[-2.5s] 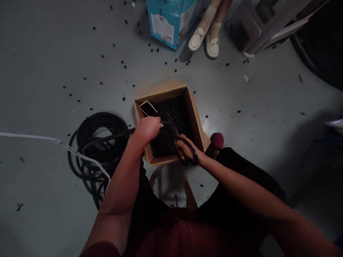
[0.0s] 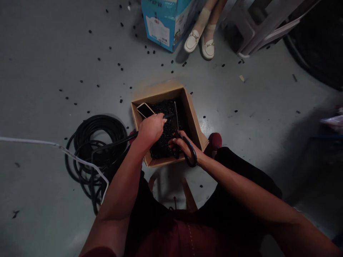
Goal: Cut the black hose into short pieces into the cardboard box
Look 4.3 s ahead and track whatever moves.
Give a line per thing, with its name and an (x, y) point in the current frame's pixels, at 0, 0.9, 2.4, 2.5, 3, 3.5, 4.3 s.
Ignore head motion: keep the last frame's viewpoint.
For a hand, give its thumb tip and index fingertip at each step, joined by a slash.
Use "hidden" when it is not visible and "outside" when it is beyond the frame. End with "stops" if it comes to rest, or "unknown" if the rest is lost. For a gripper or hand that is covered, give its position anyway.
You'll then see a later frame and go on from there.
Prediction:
left hand: (164, 120)/(163, 120) (164, 123)/(163, 123) (157, 123)/(153, 126) (156, 123)/(152, 126) (153, 126)/(153, 128) (152, 116)/(153, 116) (155, 114)/(156, 115)
right hand: (172, 141)/(173, 136) (172, 142)/(174, 138) (178, 138)/(180, 135) (178, 138)/(180, 136) (175, 142)/(178, 139) (177, 130)/(179, 134) (177, 131)/(178, 132)

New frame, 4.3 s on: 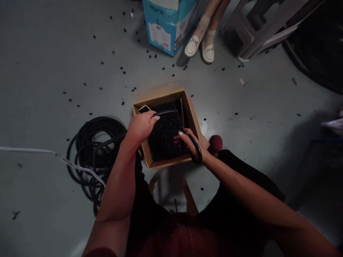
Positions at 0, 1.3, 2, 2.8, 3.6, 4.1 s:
left hand: (157, 116)/(157, 117) (163, 120)/(162, 119) (161, 123)/(159, 125) (156, 126)/(155, 128) (160, 118)/(159, 119) (162, 120)/(162, 122)

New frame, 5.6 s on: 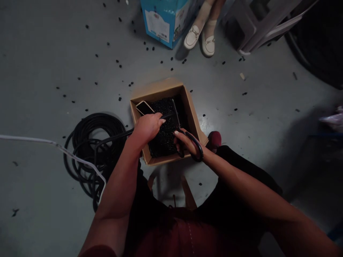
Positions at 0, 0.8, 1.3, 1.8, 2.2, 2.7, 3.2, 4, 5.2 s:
left hand: (163, 120)/(161, 122) (159, 124)/(156, 126) (158, 118)/(159, 116) (158, 115)/(160, 113) (161, 116)/(163, 115) (162, 119)/(163, 120) (159, 117)/(160, 119) (161, 117)/(162, 118) (163, 119)/(163, 121)
right hand: (173, 132)/(176, 138) (170, 139)/(176, 141) (174, 134)/(177, 139) (172, 136)/(174, 135) (172, 136)/(173, 135) (171, 138)/(172, 137) (171, 135)/(171, 137) stops

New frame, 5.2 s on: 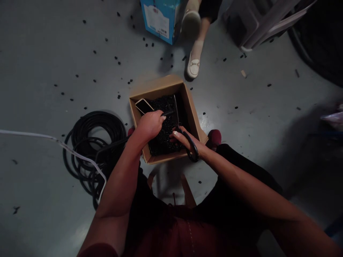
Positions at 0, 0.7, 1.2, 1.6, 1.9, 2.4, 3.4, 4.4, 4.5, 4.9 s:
left hand: (162, 117)/(162, 119) (164, 119)/(163, 122) (161, 121)/(159, 122) (156, 123)/(152, 128) (152, 122)/(150, 124) (148, 112)/(148, 115) (156, 115)/(156, 117) (158, 118)/(155, 122) (157, 119)/(155, 123) (156, 121)/(153, 124)
right hand: (173, 133)/(171, 132) (173, 131)/(176, 134) (176, 134)/(177, 133) (174, 136)/(176, 135) (170, 135)/(176, 138) (174, 126)/(173, 131) (171, 127)/(169, 126) (172, 126)/(175, 133) (171, 128)/(175, 134) (169, 130)/(173, 135)

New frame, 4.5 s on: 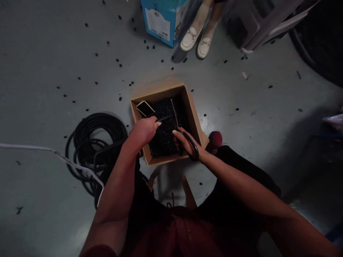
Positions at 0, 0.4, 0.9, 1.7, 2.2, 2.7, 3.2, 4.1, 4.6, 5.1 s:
black-handled scissors: (179, 130) (177, 133) (177, 137) (180, 133) (175, 135) (178, 132) (179, 132) (178, 136) stops
left hand: (158, 123)/(156, 126) (157, 125)/(154, 127) (155, 127)/(153, 129) (153, 118)/(152, 120) (158, 119)/(157, 121) (162, 121)/(161, 122) (162, 124)/(160, 124) (156, 124)/(153, 126) (156, 119)/(155, 122) (158, 119)/(156, 123)
right hand: (172, 131)/(175, 137) (170, 134)/(174, 138) (169, 139)/(174, 143) (174, 132)/(173, 137) (169, 138)/(168, 137) (171, 134)/(170, 135) (172, 133)/(174, 138) (171, 137)/(175, 141) (170, 136)/(171, 139) (170, 137)/(170, 137)

